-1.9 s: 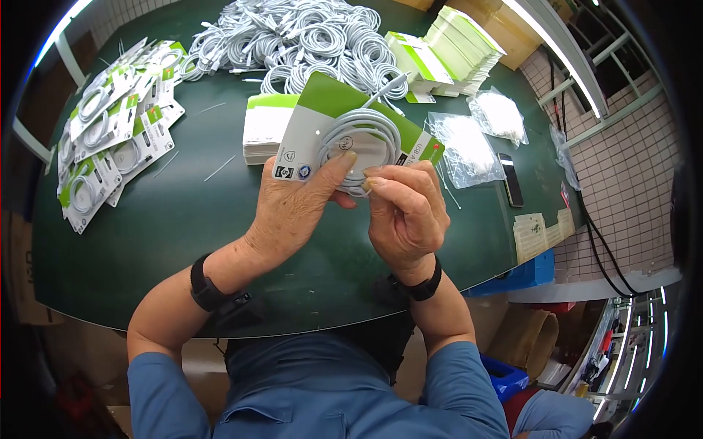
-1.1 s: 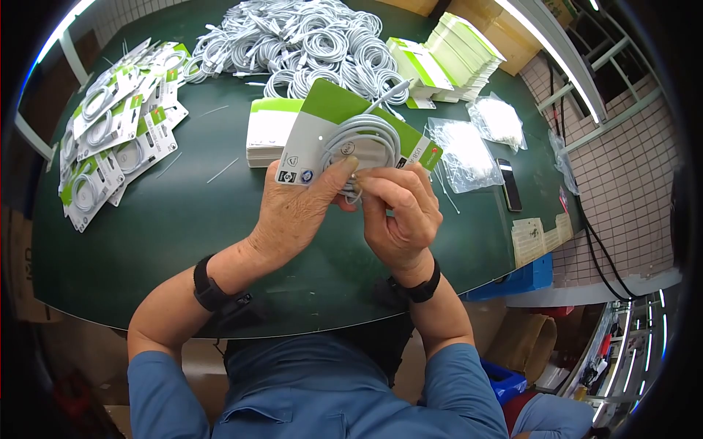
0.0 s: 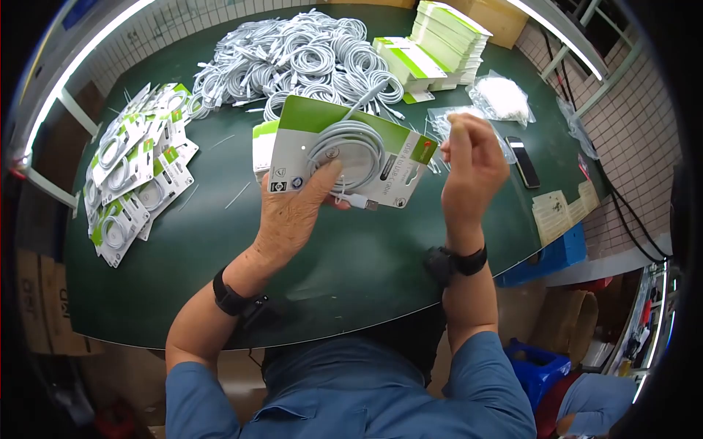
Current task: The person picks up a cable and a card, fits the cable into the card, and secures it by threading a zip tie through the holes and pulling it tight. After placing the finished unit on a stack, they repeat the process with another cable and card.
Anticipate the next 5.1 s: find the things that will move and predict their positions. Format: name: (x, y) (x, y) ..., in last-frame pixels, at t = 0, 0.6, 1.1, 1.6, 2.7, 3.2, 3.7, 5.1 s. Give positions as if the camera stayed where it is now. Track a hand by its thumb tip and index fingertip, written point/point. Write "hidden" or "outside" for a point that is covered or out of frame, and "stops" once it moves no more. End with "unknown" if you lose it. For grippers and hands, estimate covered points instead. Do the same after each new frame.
green and white packaging card: (348, 153) (382, 192) (378, 197) (377, 195) (351, 218) (362, 179) stops
coiled white USB cable: (347, 157) (378, 198) (376, 203) (371, 205) (362, 235) (365, 193) (366, 184) (357, 183)
left hand: (338, 165)/(339, 147) (366, 202)/(367, 176) (365, 204)/(368, 176) (361, 203)/(362, 174) (354, 197)/(347, 206) (355, 198)/(356, 185) (351, 184)/(361, 171) (350, 194)/(354, 174)
right hand: (444, 129)/(446, 121) (426, 195)/(389, 160) (403, 176)/(372, 165) (390, 183)/(370, 177) (380, 180)/(380, 179) (382, 156)/(383, 161) (383, 152)/(375, 157) (399, 152)/(381, 153)

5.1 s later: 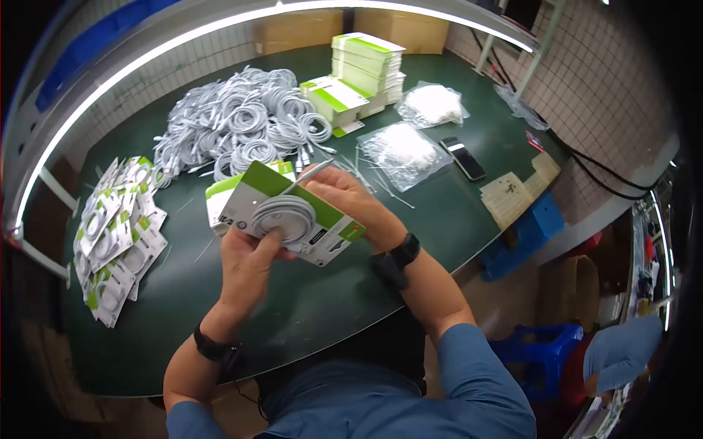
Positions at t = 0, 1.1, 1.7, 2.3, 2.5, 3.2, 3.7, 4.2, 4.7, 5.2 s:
green and white packaging card: (288, 215) (271, 256) (262, 256) (260, 257) (260, 256) (260, 257) (261, 256) (280, 256) (294, 251) (292, 252)
coiled white USB cable: (283, 219) (273, 267) (264, 262) (261, 261) (261, 261) (261, 262) (263, 263) (278, 265) (290, 261) (288, 259)
white zip tie: hidden hidden (253, 242) (251, 242) (252, 241) (252, 242) (253, 241) (273, 241) (289, 237) (281, 236)
left hand: (279, 229)/(280, 213) (258, 270)/(253, 235) (251, 265)/(253, 247) (249, 266)/(248, 257) (248, 264)/(248, 256) (247, 267)/(246, 258) (246, 268)/(246, 261) (259, 266)/(260, 259) (273, 261)/(276, 254) (272, 260)/(271, 254)
right hand: (307, 186)/(295, 190) (276, 254)/(275, 241) (275, 253)/(272, 243) (274, 255)/(274, 246) (274, 254)/(276, 247) (275, 255)/(277, 249) (274, 256)/(277, 249) (342, 177)/(344, 174) (352, 189)/(358, 185) (352, 188)/(353, 184)

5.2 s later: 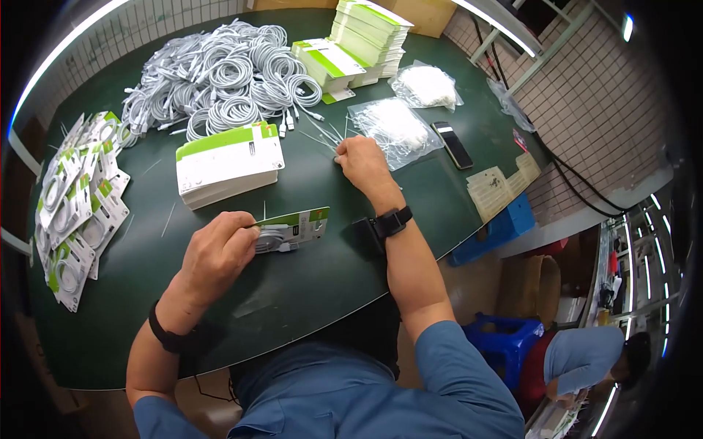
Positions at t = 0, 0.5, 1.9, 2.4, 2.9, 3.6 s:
white zip tie: hidden hidden hidden (296, 162) (290, 175) (292, 174)
left hand: (252, 238)/(252, 233) (253, 238)/(255, 232) (237, 237)/(242, 230) (257, 242)/(261, 234) (259, 245)/(262, 235) (259, 247)/(262, 238)
right hand: (339, 160)/(340, 156) (342, 156)/(340, 155) (314, 141)/(311, 153) (299, 154)/(298, 166) (289, 174)/(291, 182) (288, 173)/(290, 178)

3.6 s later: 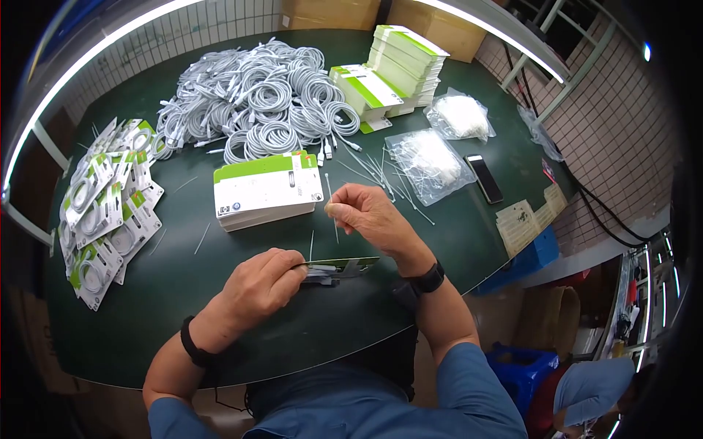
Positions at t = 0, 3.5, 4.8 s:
white zip tie: (332, 209) (311, 231) (310, 229)
right hand: (328, 208)/(329, 212) (307, 228)/(314, 230) (307, 224)/(309, 225)

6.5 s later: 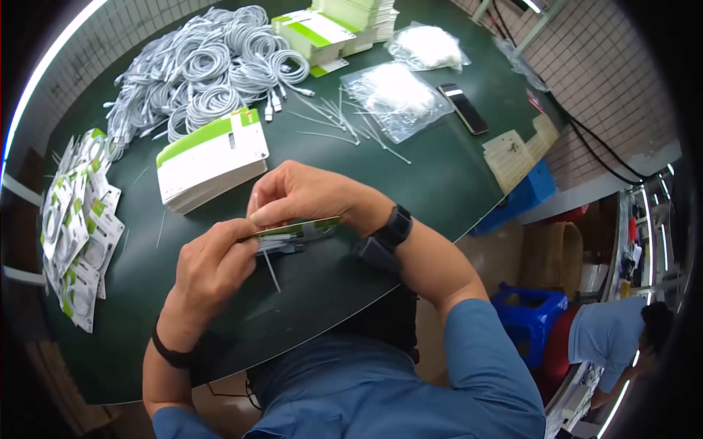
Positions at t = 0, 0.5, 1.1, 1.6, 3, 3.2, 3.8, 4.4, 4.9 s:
green and white packaging card: (279, 236) (277, 237) (270, 248) (249, 246) (261, 249) (260, 250) (266, 257) stops
coiled white USB cable: (276, 244) (275, 245) (264, 256) (244, 247) (258, 249) (258, 248) (262, 255) stops
white zip tie: (267, 258) (269, 259) (259, 228) (225, 202) (243, 204) (239, 214) (239, 216) (228, 208) (234, 201)
left hand: (251, 251)/(250, 244) (253, 252)/(251, 246) (245, 251)/(241, 242) (229, 237)/(226, 225) (241, 240)/(240, 228) (240, 238)/(240, 228) (247, 243)/(246, 232) (248, 245)/(248, 232) (250, 244)/(247, 238)
right hand: (254, 219)/(255, 223) (258, 226)/(254, 225) (260, 211)/(254, 205) (248, 230)/(240, 224) (249, 216)/(247, 207) (242, 214)/(243, 209) (240, 208)/(241, 207) (237, 210)/(238, 206) (242, 206)/(245, 201)

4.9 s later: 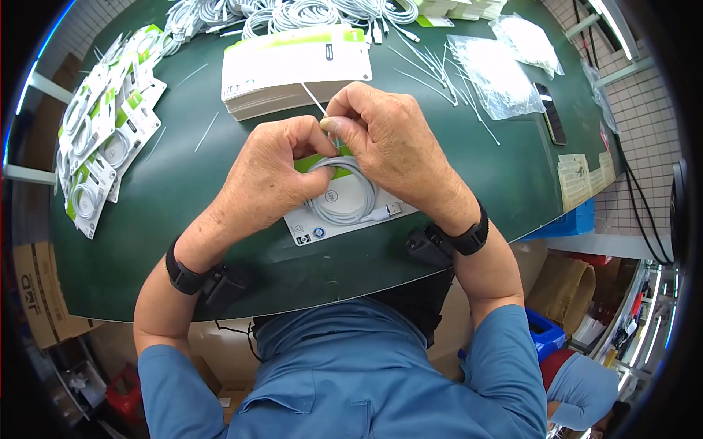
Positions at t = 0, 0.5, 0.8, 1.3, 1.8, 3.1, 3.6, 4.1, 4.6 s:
green and white packaging card: (346, 198) (348, 198) (349, 196) (343, 189) (339, 180) (319, 175) stops
coiled white USB cable: (342, 191) (343, 191) (343, 192) (337, 189) (331, 180) (315, 176) stops
white zip tie: (324, 114) (321, 117) (324, 112) (330, 153) (329, 148) (319, 152) stops
left hand: (325, 171)/(325, 163) (327, 173)/(327, 164) (329, 171)/(330, 161) (320, 164)/(334, 139) (315, 160)/(339, 138) (295, 159)/(321, 137) stops
right hand: (333, 123)/(339, 118) (333, 125)/(337, 122) (334, 127)/(331, 118) (337, 152)/(315, 140) (350, 173)/(325, 163) (335, 166)/(330, 171) (333, 177)/(334, 177) stops

